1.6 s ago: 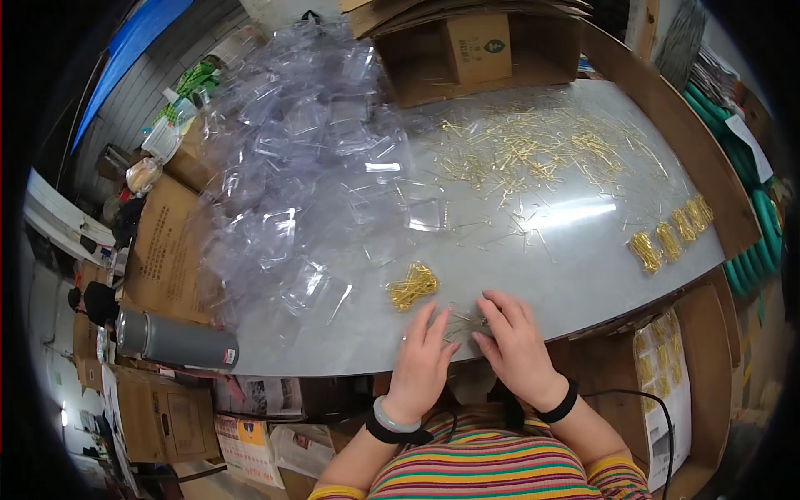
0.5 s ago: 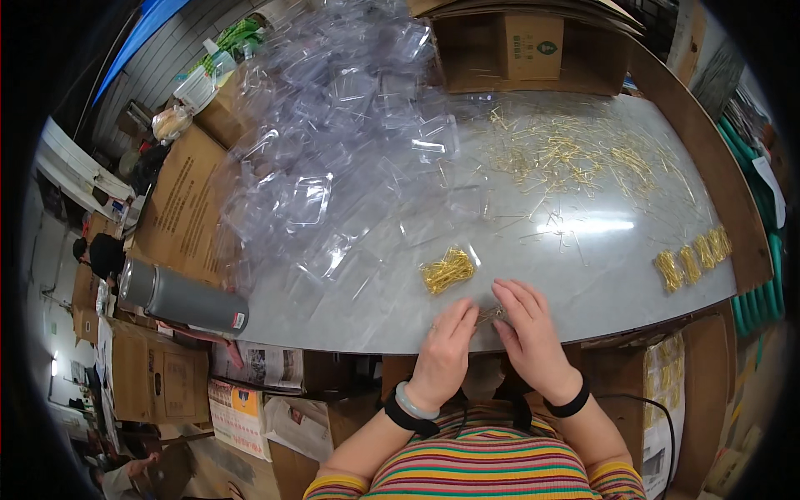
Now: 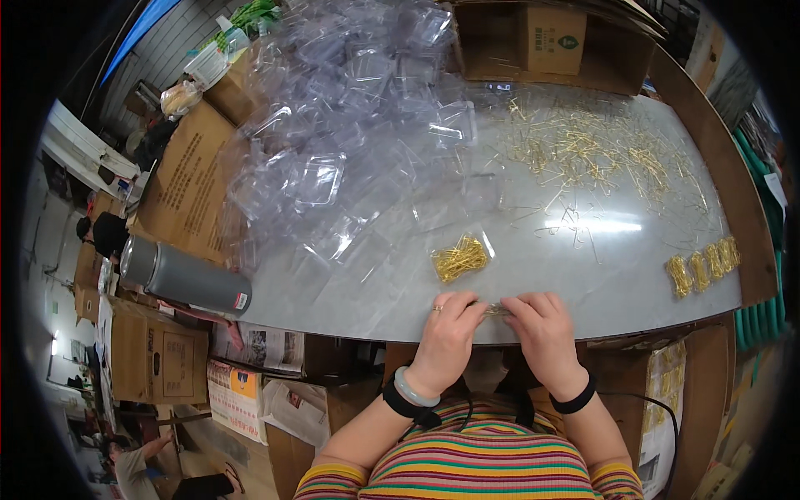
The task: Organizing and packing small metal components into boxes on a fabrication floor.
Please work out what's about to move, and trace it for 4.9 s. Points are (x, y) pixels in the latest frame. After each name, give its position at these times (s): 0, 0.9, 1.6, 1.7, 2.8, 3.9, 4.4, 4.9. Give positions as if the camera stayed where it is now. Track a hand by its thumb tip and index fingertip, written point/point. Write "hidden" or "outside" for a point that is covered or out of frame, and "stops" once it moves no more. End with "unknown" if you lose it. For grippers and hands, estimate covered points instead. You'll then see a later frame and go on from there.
small bunch of gold pins: (494, 310) (484, 322) (478, 337) (478, 338) (524, 310) hidden hidden hidden
clear tray of gold pins: (460, 257) (460, 257) (460, 257) (460, 257) (468, 276) (498, 316) hidden hidden
left hand: (479, 320)/(485, 306) (472, 326)/(475, 316) (465, 337)/(471, 328) (464, 337)/(471, 329) (478, 325)/(482, 277) (482, 338)/(486, 292) (482, 339)/(471, 282) (456, 322)/(459, 273)
right hand: (513, 321)/(509, 303) (493, 343)/(496, 311) (487, 349)/(484, 341) (488, 349)/(485, 342) (539, 320)/(546, 321) (495, 340)/(507, 305) (455, 330)/(477, 283) (455, 333)/(476, 282)

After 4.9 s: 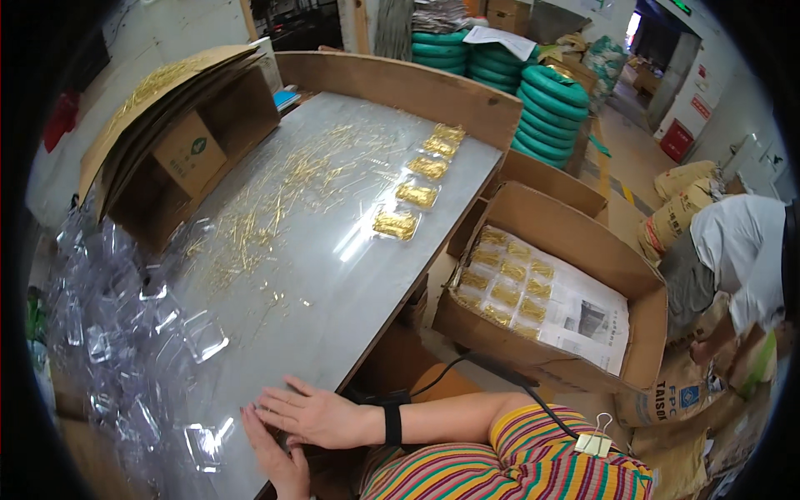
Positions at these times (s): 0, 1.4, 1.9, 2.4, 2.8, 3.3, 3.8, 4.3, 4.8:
clear tray of gold pins: hidden (299, 397) (301, 402) (300, 405) (322, 352) (376, 257) (376, 265) stops
newspaper-lined cardboard box: (550, 294) (550, 294) (550, 294) (550, 294) (550, 294) (550, 294) (550, 294) (550, 294) (574, 300)
left hand: (288, 436)/(247, 411) (320, 410)/(271, 385) (322, 416)/(275, 388) (331, 422)/(273, 392) (328, 423)/(263, 395) (322, 422)/(270, 395) (377, 414)/(359, 367) (452, 337)/(448, 336) (468, 316)/(466, 319)
right hand: (293, 444)/(258, 407) (304, 376)/(291, 364) (315, 418)/(286, 378) (320, 417)/(286, 387) (346, 370)/(329, 332) (372, 287)/(381, 241) (634, 312)/(654, 296) (569, 419)/(564, 421) unknown

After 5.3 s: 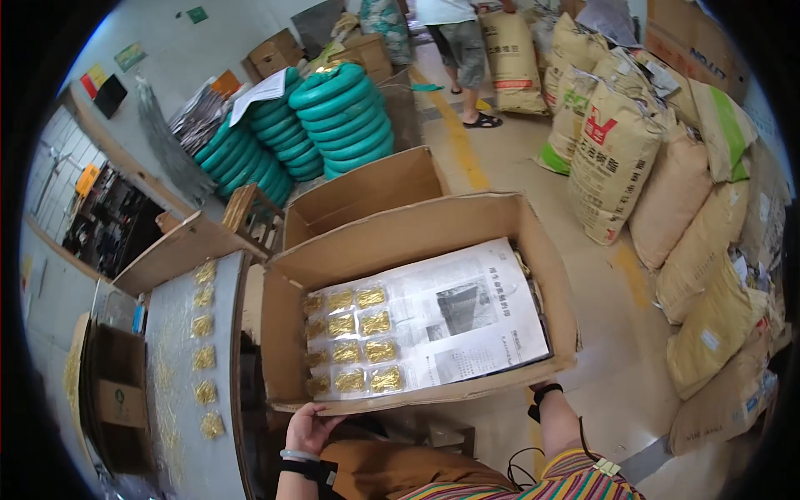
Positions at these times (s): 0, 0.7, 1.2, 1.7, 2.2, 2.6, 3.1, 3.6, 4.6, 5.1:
newspaper-lined cardboard box: (419, 312) (399, 326) (403, 325) (414, 315) (422, 322) (418, 315) (405, 319) (376, 314) stops
left hand: (320, 407)/(328, 399) (330, 416)/(335, 407) (317, 411)/(324, 406) (309, 403)/(314, 401) (307, 412)/(310, 405) (307, 408)/(312, 403) (304, 413)/(320, 412) outside/(278, 483) outside outside

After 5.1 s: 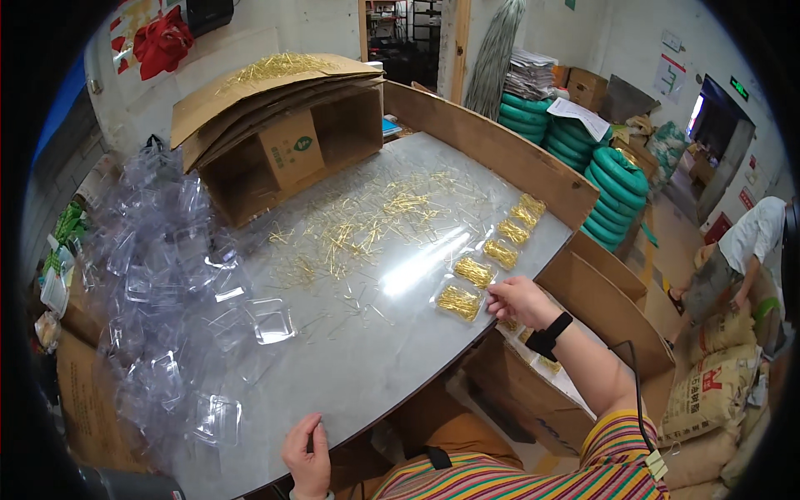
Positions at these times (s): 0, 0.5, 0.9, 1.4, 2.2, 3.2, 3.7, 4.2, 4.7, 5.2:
clear tray of gold pins: (458, 302) (464, 298) (454, 293) (462, 316) (585, 329) (560, 397) stops
clear tray of gold pins: (472, 271) (478, 270) (470, 267) (474, 287) (597, 308) (571, 380) stops
left hand: (317, 428)/(316, 419) (306, 422)/(307, 415) (309, 420)/(306, 411) (305, 421)/(301, 412) (321, 404)/(311, 394) (325, 401)/(311, 390) (326, 403)/(315, 393) (322, 413)/(316, 396) stops
right hand: (488, 285)/(487, 296) (487, 291)/(488, 303) (470, 283)/(469, 292) (479, 301)/(479, 310) (611, 346)/(610, 351) (569, 404)/(570, 410) (568, 403)/(570, 412) (536, 262)/(531, 270) (518, 249)/(517, 258) (522, 258)/(522, 268)

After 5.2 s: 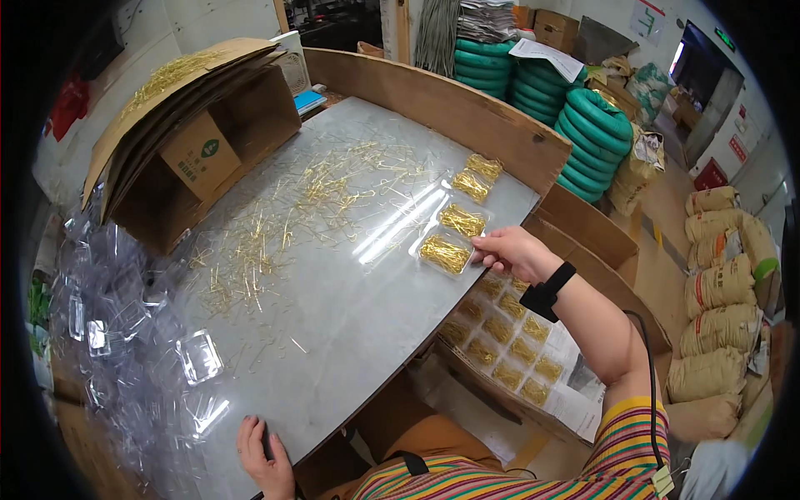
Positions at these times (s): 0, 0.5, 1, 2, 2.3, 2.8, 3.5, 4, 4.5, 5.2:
clear tray of gold pins: (445, 254) (545, 300) (561, 349) stops
clear tray of gold pins: (462, 221) (559, 265) (573, 327) stops
clear tray of gold pins: (471, 186) (471, 186) (471, 186) (471, 186) (471, 186) (471, 186) (488, 213) (570, 343) (559, 410) (557, 406)
clear tray of gold pins: (484, 167) (484, 167) (484, 167) (484, 167) (484, 167) (484, 167) (503, 195) (580, 317) (570, 388) (567, 384)
right hand: (475, 239)/(475, 251) (569, 290)/(570, 298) (578, 342)/(578, 348) (575, 339)/(574, 347) (585, 313)/(583, 320) (511, 190)/(507, 196) (516, 206)/(515, 214) (590, 342)/(589, 349) (575, 406)/(575, 411) (576, 376)/(579, 381)

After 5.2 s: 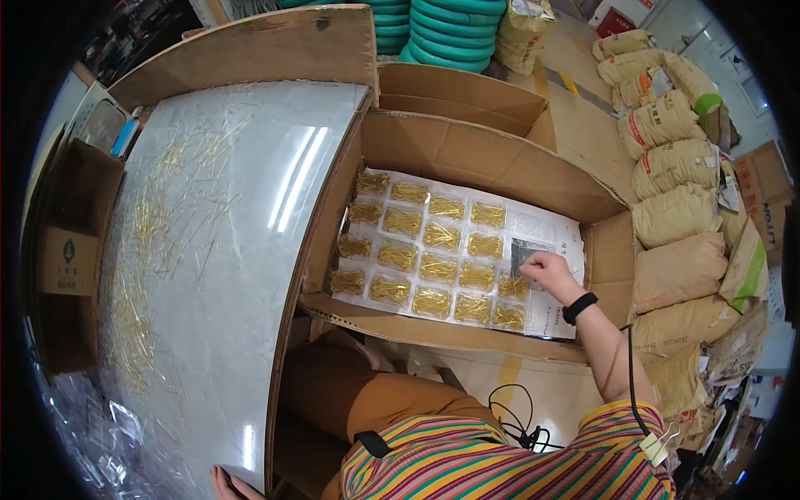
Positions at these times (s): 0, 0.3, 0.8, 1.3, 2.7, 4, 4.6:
left hand: (231, 476)/(219, 467) (232, 476)/(219, 467) (237, 478)/(224, 469) (249, 466)/(231, 461) (224, 426)/(224, 421) outside outside/(216, 499)
right hand: (521, 270)/(527, 274) (516, 274)/(517, 274) (523, 267)/(519, 264) (291, 342)/(260, 327) (231, 381)/(198, 370) outside unknown

